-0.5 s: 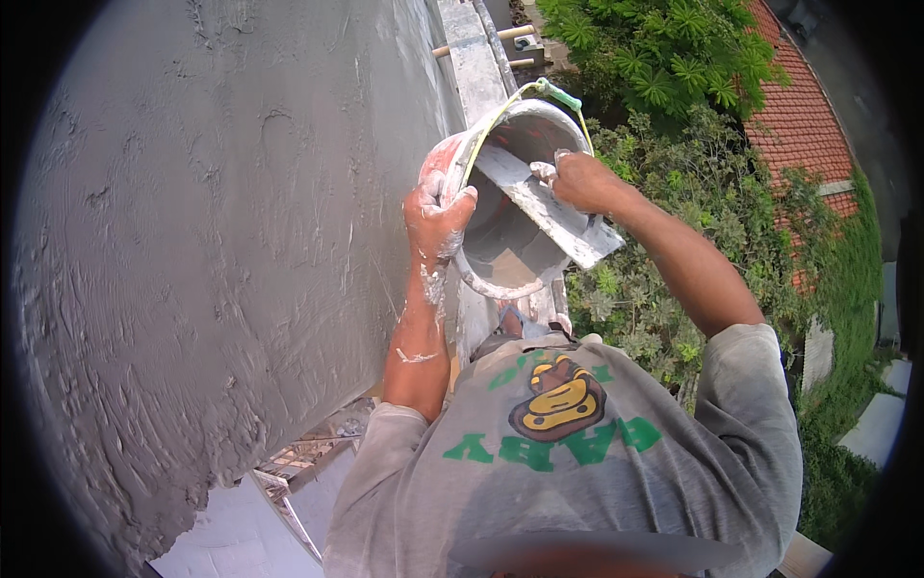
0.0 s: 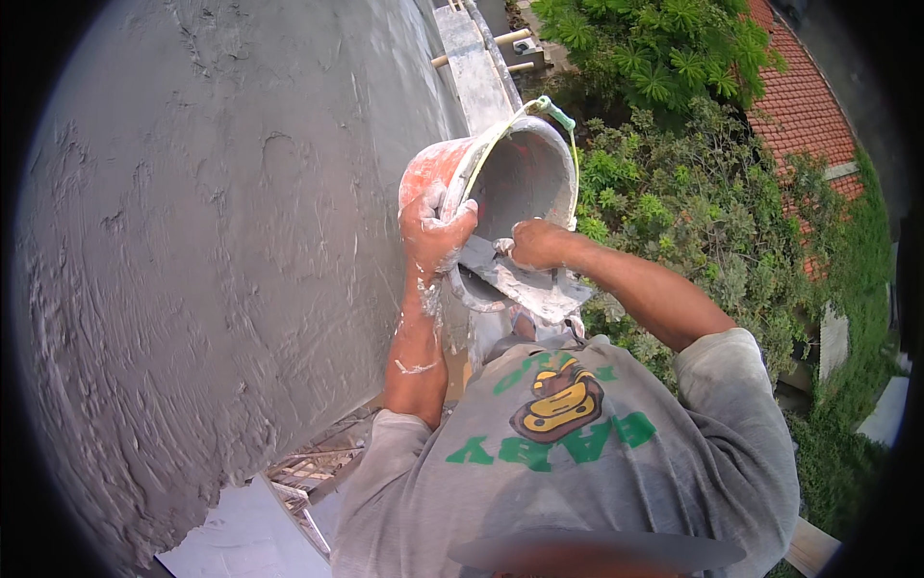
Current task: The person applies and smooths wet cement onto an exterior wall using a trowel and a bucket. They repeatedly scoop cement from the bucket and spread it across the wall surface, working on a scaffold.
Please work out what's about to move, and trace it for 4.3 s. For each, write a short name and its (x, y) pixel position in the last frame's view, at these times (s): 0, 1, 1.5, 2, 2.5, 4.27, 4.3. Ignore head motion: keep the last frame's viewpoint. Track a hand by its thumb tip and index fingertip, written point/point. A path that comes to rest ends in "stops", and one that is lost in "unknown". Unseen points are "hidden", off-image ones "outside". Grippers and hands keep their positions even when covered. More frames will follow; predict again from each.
orange plastic cement bucket: (498, 207) (498, 204) (484, 154) (528, 252) (530, 306) (534, 352) (533, 353)
rectangular steel plastering trowel: (517, 277) (516, 277) (528, 241) (517, 131) (251, 196) (403, 234) (391, 234)
left hand: (466, 204)/(458, 202) (469, 179)/(458, 146) (406, 184)/(403, 183) (504, 243)/(504, 244) (516, 310)/(506, 306) (519, 377)/(512, 372) (519, 379)/(512, 375)
right hand: (512, 246)/(528, 245) (516, 245)/(520, 251) (549, 218)/(525, 225) (557, 136)/(540, 131) (323, 202)/(331, 179) (428, 232)/(431, 249) (414, 232)/(420, 246)

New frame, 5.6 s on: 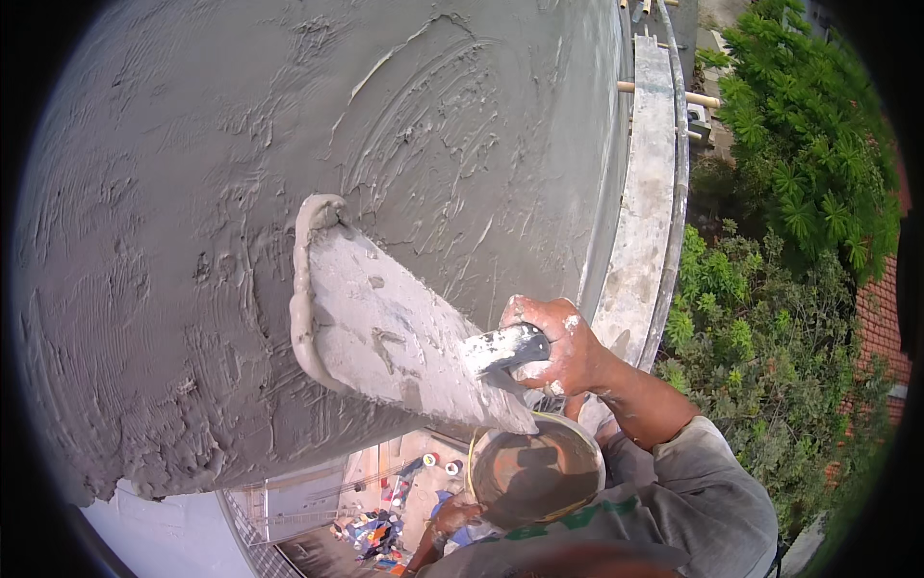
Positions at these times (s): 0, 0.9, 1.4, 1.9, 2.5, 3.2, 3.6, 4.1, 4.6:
orange plastic cement bucket: (533, 473) (464, 478) (436, 478) (436, 465) (424, 448) (424, 441) (428, 445) (439, 448) (447, 457)
rectangular steel plastering trowel: (404, 325) (538, 117) (409, 346) (519, 206) (560, 159) (516, 139) (327, 74) (569, 190) hidden
left hand: (482, 509)/(480, 498) (420, 505)/(421, 500) (393, 490)/(403, 488) (404, 484)/(414, 481) (401, 461)/(410, 459) (400, 452)/(409, 450) (408, 460)/(415, 457) (420, 468)/(426, 464) (434, 480)/(433, 475)
right hand: (507, 367)/(503, 320) (558, 154)/(550, 134) (493, 369)/(489, 326) (537, 224)/(545, 221) (560, 190)/(560, 175) (545, 224)/(557, 189) (420, 172)/(451, 109) (598, 250)/(607, 203) unknown

